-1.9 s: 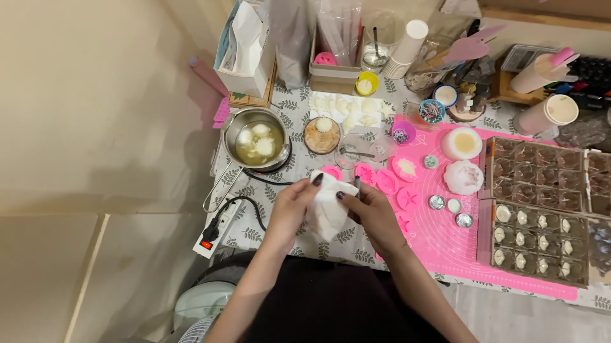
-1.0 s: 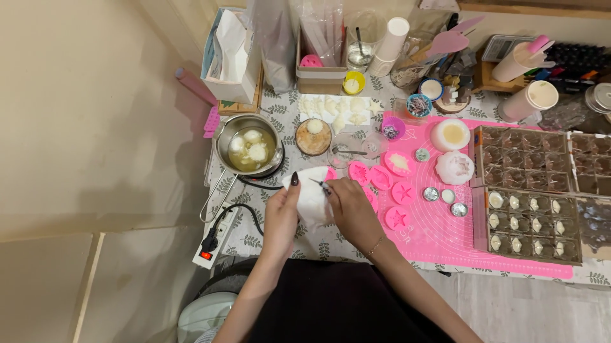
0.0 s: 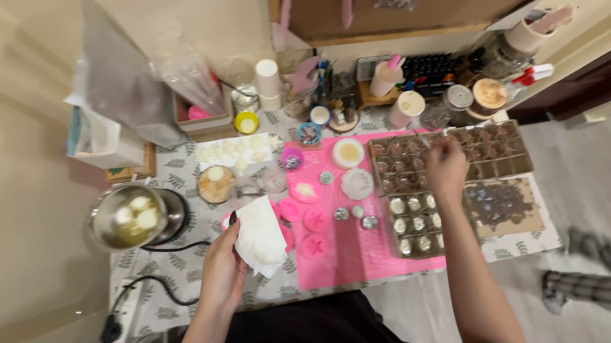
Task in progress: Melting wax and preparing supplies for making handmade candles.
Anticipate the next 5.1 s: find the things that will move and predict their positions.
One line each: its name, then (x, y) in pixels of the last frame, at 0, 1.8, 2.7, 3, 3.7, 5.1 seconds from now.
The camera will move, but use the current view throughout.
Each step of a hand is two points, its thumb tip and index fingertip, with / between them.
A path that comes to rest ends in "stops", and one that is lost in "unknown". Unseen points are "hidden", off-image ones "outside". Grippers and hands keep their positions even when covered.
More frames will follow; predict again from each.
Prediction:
white paper tissue: (261, 236) (364, 230) (359, 222) (347, 223) (322, 237) (214, 278)
left hand: (234, 224)/(251, 218) (321, 239)/(315, 228) unknown
right hand: (436, 147)/(435, 145) (369, 222)/(359, 218) (367, 217)/(360, 216) (358, 214)/(351, 212) (329, 227)/(324, 226) (223, 269)/(218, 263)

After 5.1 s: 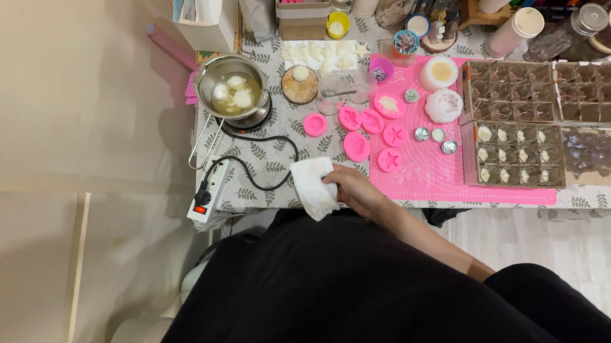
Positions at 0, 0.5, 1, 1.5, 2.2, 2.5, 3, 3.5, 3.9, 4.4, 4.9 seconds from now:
white paper tissue: (314, 187) (317, 186) (361, 168) (396, 162) (402, 150) (401, 142) (412, 149) (401, 170) (401, 173) (436, 181) (428, 181)
right hand: (325, 179)/(316, 174) (330, 180)/(323, 175) (375, 167)/(365, 160) (414, 160)/(405, 147) (438, 147)/(427, 142) (444, 137)/(438, 144) (440, 142)/(431, 139) (423, 165)/(408, 165) (414, 176)/(407, 163) (444, 172)/(440, 168) (435, 167)/(432, 150)

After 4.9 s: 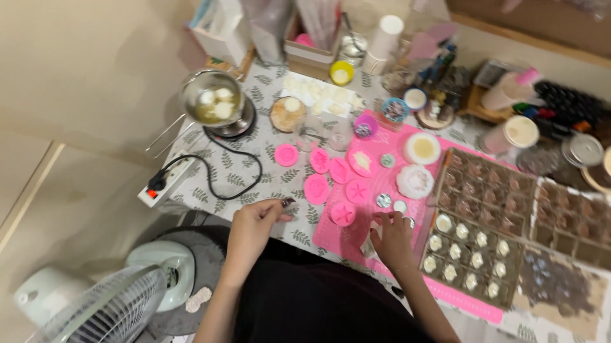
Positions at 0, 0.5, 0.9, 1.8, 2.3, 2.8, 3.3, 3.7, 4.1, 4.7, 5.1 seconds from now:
small metal spoon: hidden (302, 138) (302, 138) (302, 138) (302, 137) (295, 125) (196, 99) (192, 96) (188, 99) (176, 92) (201, 87)
steel melting pot with wire handle: (212, 98) (212, 98) (198, 105) (201, 102) (203, 105) stops
left hand: (281, 208)/(286, 204) (161, 167)/(150, 151) (163, 155)/(144, 131) (171, 146)/(165, 148) stops
right hand: (376, 231)/(378, 214) (329, 199)/(331, 191) (282, 194)/(288, 187) (296, 144)/(312, 133) (307, 139)/(312, 134) (295, 119)/(297, 117) (191, 91)/(193, 86) (182, 91)/(183, 85) (182, 91)/(181, 86) (169, 91)/(168, 87) (192, 83)/(191, 78)

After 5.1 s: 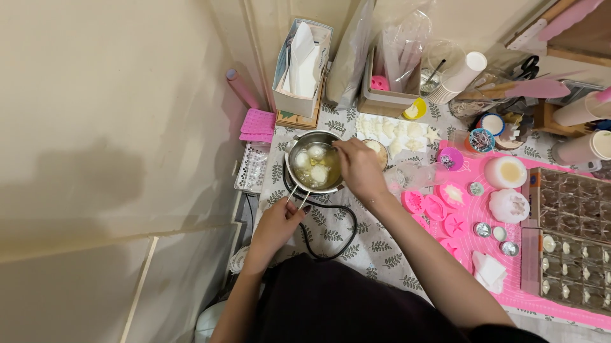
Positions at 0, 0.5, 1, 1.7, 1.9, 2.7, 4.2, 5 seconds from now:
small metal spoon: (331, 149) (322, 169) (304, 157) (300, 153) (324, 145) (337, 162) (322, 165) (318, 172)
right hand: (339, 151)/(334, 145) (337, 176)/(331, 168) (313, 158)/(308, 152) (306, 152)/(302, 146) (329, 144)/(326, 138) (345, 168)/(341, 163) (332, 167)/(326, 161) (328, 172)/(323, 166)

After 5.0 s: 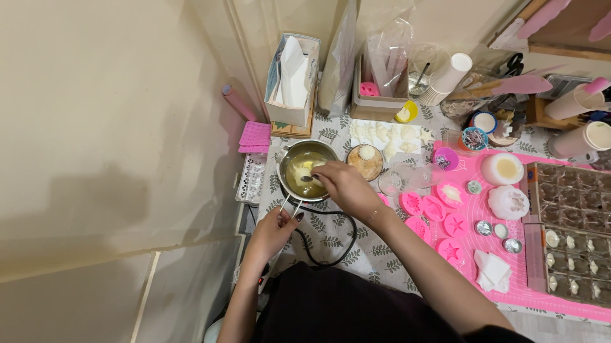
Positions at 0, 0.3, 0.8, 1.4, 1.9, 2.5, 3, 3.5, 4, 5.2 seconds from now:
small metal spoon: (311, 178) (306, 184) (297, 177) (325, 174) (320, 174) (328, 156) (317, 157) (323, 150) (333, 146) (312, 154)
left hand: (297, 220)/(287, 224) (298, 221)/(287, 223) (299, 221)/(288, 224) (298, 221)/(288, 223) (298, 219)/(288, 222) (304, 215)/(294, 220) (307, 212)/(295, 218) stops
right hand: (321, 178)/(315, 172) (312, 185)/(307, 181) (302, 175)/(296, 171) (336, 170)/(333, 166) (328, 173)/(326, 167) (338, 154)/(332, 150) (335, 142)/(327, 146) (335, 141)/(330, 139) (339, 139)/(333, 138) (327, 149)/(319, 145)

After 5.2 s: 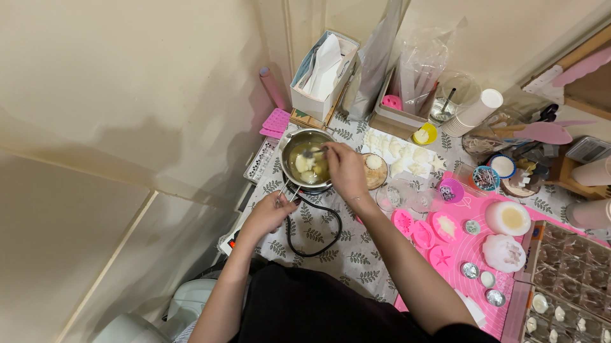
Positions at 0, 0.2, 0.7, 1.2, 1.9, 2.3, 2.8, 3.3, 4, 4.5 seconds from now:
small metal spoon: (315, 152) (338, 158) (342, 152) (330, 155) (334, 153) (332, 165) (325, 171) (331, 164) (330, 166) (335, 153)
right hand: (331, 150)/(325, 145) (347, 151)/(344, 149) (350, 147)/(347, 144) (347, 152)/(343, 149) (346, 151)/(343, 146) (342, 157)/(336, 158) (339, 159)/(335, 160) (340, 156)/(339, 154) (338, 156)/(338, 154) (343, 150)/(341, 146)

